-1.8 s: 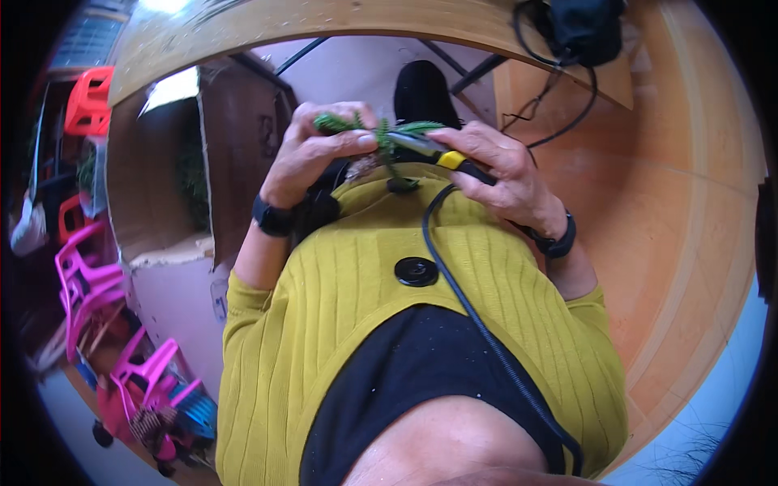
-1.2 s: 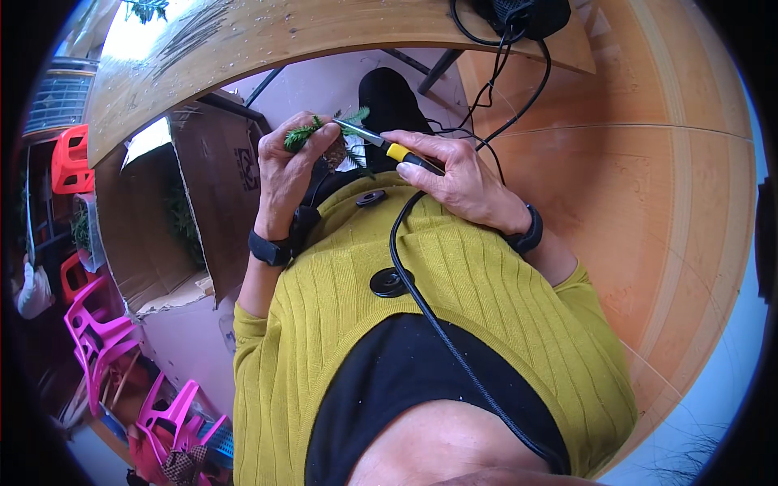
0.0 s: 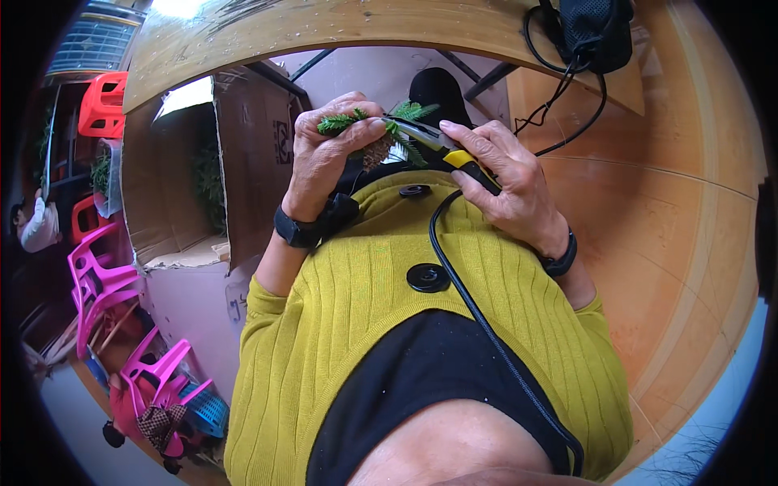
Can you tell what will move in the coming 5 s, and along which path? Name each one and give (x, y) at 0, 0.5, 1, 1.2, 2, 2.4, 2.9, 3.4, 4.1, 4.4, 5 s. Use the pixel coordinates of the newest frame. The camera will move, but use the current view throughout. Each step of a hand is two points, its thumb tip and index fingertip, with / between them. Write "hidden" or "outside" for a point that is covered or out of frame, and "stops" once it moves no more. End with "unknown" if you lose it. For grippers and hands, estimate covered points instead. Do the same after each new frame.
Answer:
yellow and black needle-nose pliers: (450, 148) (450, 152) (443, 147) (452, 149) (448, 144) (452, 133) (450, 153) (457, 148) (450, 146) (449, 144) (456, 132)
green artificial pine sprig with pinecone: (383, 130) (379, 140) (385, 128) (390, 133) (388, 123) (392, 114) (392, 133) (396, 125) (394, 126) (395, 123) (384, 112)
left hand: (379, 126)/(383, 120) (377, 134)/(384, 129) (385, 125)/(390, 112) (386, 129)/(392, 120) (393, 117)/(389, 108) (399, 109)/(396, 102) (396, 126)/(401, 128) (402, 119)/(408, 122) (394, 112)/(397, 118) (398, 120)/(398, 123) (381, 106)/(386, 96)
right hand: (466, 175)/(450, 125) (466, 178)/(449, 131) (460, 174)/(448, 128) (468, 173)/(451, 126) (458, 178)/(441, 145) (467, 160)/(455, 116) (463, 175)/(454, 134) (471, 167)/(448, 143) (461, 170)/(452, 128) (462, 169)/(453, 127) (470, 163)/(459, 113)

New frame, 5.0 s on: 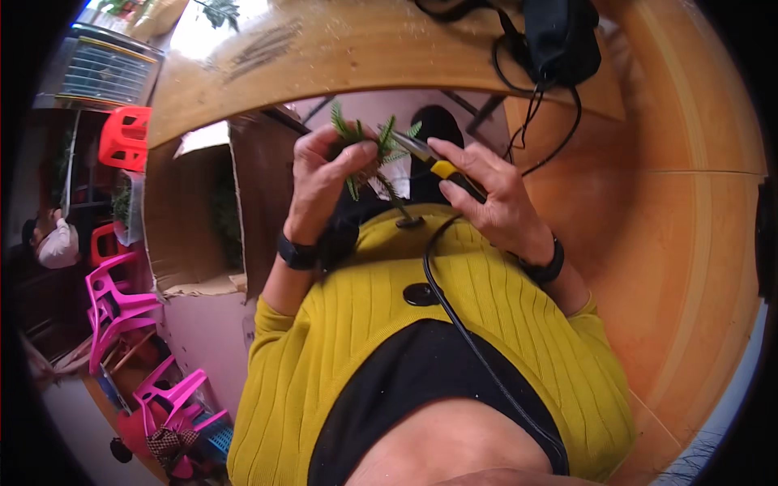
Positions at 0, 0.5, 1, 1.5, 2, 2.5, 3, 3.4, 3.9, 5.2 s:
yellow and black needle-nose pliers: (436, 160) (442, 172) (446, 176) (438, 174) (449, 174) (438, 173) (443, 173) (444, 173) (441, 168) (436, 165)
green artificial pine sprig with pinecone: (374, 148) (376, 155) (379, 164) (379, 152) (382, 168) (384, 155) (383, 166) (382, 164) (384, 147) (382, 144)
left hand: (371, 143)/(376, 134) (381, 156)/(380, 141) (386, 165)/(386, 153) (387, 155)/(384, 145) (380, 163)/(388, 156) (387, 157)/(387, 146) (374, 158)/(383, 149) (368, 154)/(376, 144) (388, 147)/(391, 143) (390, 146)/(388, 136)
right hand: (452, 188)/(437, 143) (460, 194)/(441, 153) (468, 194)/(442, 156) (449, 194)/(433, 156) (463, 190)/(440, 153) (451, 198)/(436, 160) (457, 195)/(438, 153) (456, 194)/(436, 152) (447, 193)/(435, 171) (444, 184)/(433, 152)

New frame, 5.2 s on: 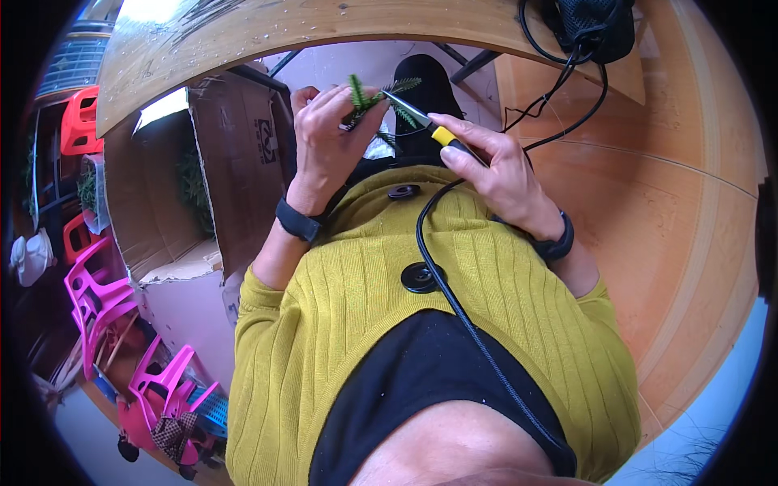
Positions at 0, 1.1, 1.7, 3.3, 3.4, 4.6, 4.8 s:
yellow and black needle-nose pliers: (439, 130) (443, 129) (452, 133) (464, 142) (464, 141) (480, 161) (483, 166)
green artificial pine sprig with pinecone: (371, 103) (375, 105) (377, 124) (380, 124) (380, 123) (395, 133) (397, 136)
left hand: (381, 105)/(379, 93) (387, 98)/(380, 95) (374, 105)/(381, 102) (392, 125)/(388, 100) (392, 125)/(387, 100) (407, 149)/(413, 118) (409, 157)/(417, 128)
right hand: (449, 153)/(435, 114) (453, 155)/(443, 112) (466, 159)/(452, 112) (484, 168)/(457, 131) (484, 167)/(457, 129) (504, 179)/(466, 152) (509, 183)/(468, 157)

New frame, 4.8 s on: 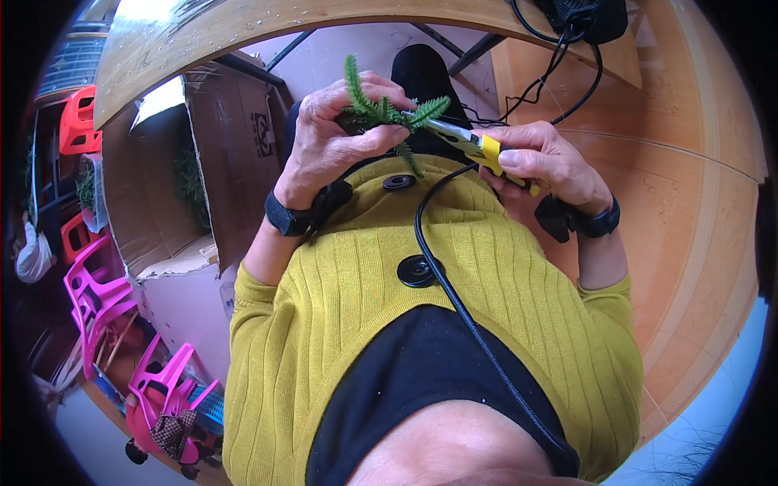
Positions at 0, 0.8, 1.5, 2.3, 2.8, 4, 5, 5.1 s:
yellow and black needle-nose pliers: (478, 145) (480, 150) (483, 152) (478, 150) (480, 148) (477, 149) (480, 142) (492, 132)
green artificial pine sprig with pinecone: (389, 115) (387, 129) (381, 133) (379, 129) (382, 129) (382, 126) (373, 131) (362, 119)
left hand: (402, 137)/(409, 107) (405, 142)/(405, 121) (406, 144)/(399, 117) (403, 141)/(396, 116) (404, 141)/(399, 116) (405, 137)/(398, 115) (385, 142)/(385, 121) (351, 117)/(353, 99)
right hand: (504, 161)/(462, 137) (504, 176)/(474, 134) (507, 175)/(484, 129) (497, 177)/(476, 130) (502, 172)/(480, 126) (500, 174)/(475, 128) (497, 164)/(477, 120) (502, 159)/(486, 111)

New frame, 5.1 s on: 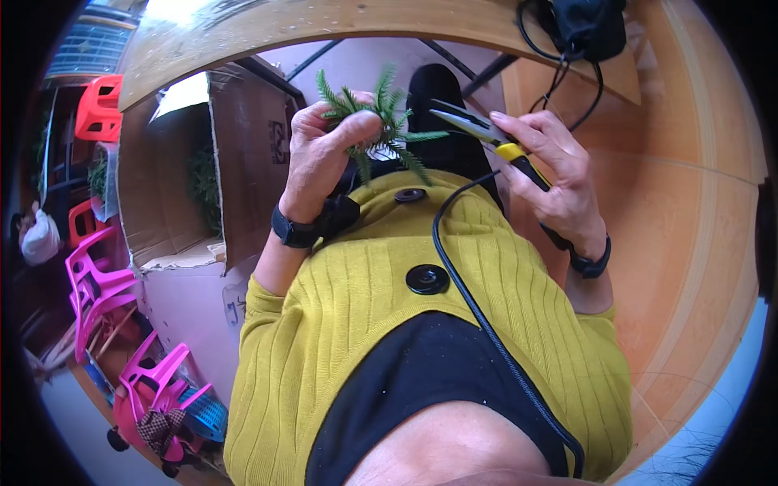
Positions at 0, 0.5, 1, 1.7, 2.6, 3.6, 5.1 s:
yellow and black needle-nose pliers: (500, 141) (482, 111) outside outside stops
green artificial pine sprig with pinecone: (382, 124) (339, 106) (322, 122) (341, 103) (359, 118) hidden hidden
left hand: (372, 121)/(375, 104) (313, 106)/(308, 89) (299, 126)/(294, 101) (324, 110)/(319, 85) (342, 132)/(336, 113) (234, 160)/(231, 149) (284, 12)/outside
right hand: (508, 168)/(494, 121) (489, 137)/(476, 87) outside (357, 109)/(337, 46) (389, 110)/(378, 103) (373, 32)/(361, 4) (370, 1)/outside

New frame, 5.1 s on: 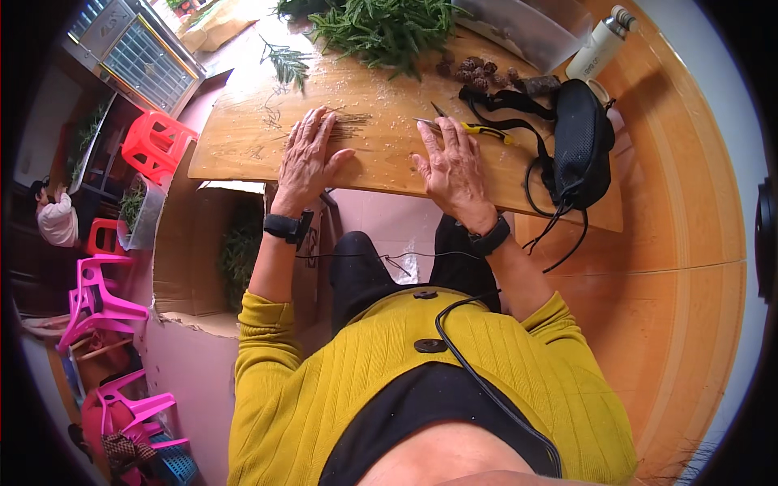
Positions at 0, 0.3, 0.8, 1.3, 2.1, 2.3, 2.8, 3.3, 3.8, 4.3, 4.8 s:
thin brown wire piece: hidden hidden hidden hidden hidden hidden hidden (384, 132) (381, 149) (368, 174) (421, 231)
left hand: (349, 148)/(331, 113) (343, 147)/(327, 114) (349, 148)/(333, 116) (340, 161)/(327, 129) (346, 152)/(330, 121) (349, 150)/(332, 118) (350, 149)/(333, 118) (348, 150)/(327, 115) (346, 148)/(329, 114) (348, 147)/(328, 114) (340, 149)/(324, 112)
right hand: (417, 155)/(424, 120) (416, 155)/(423, 120) (419, 162)/(426, 96) unknown

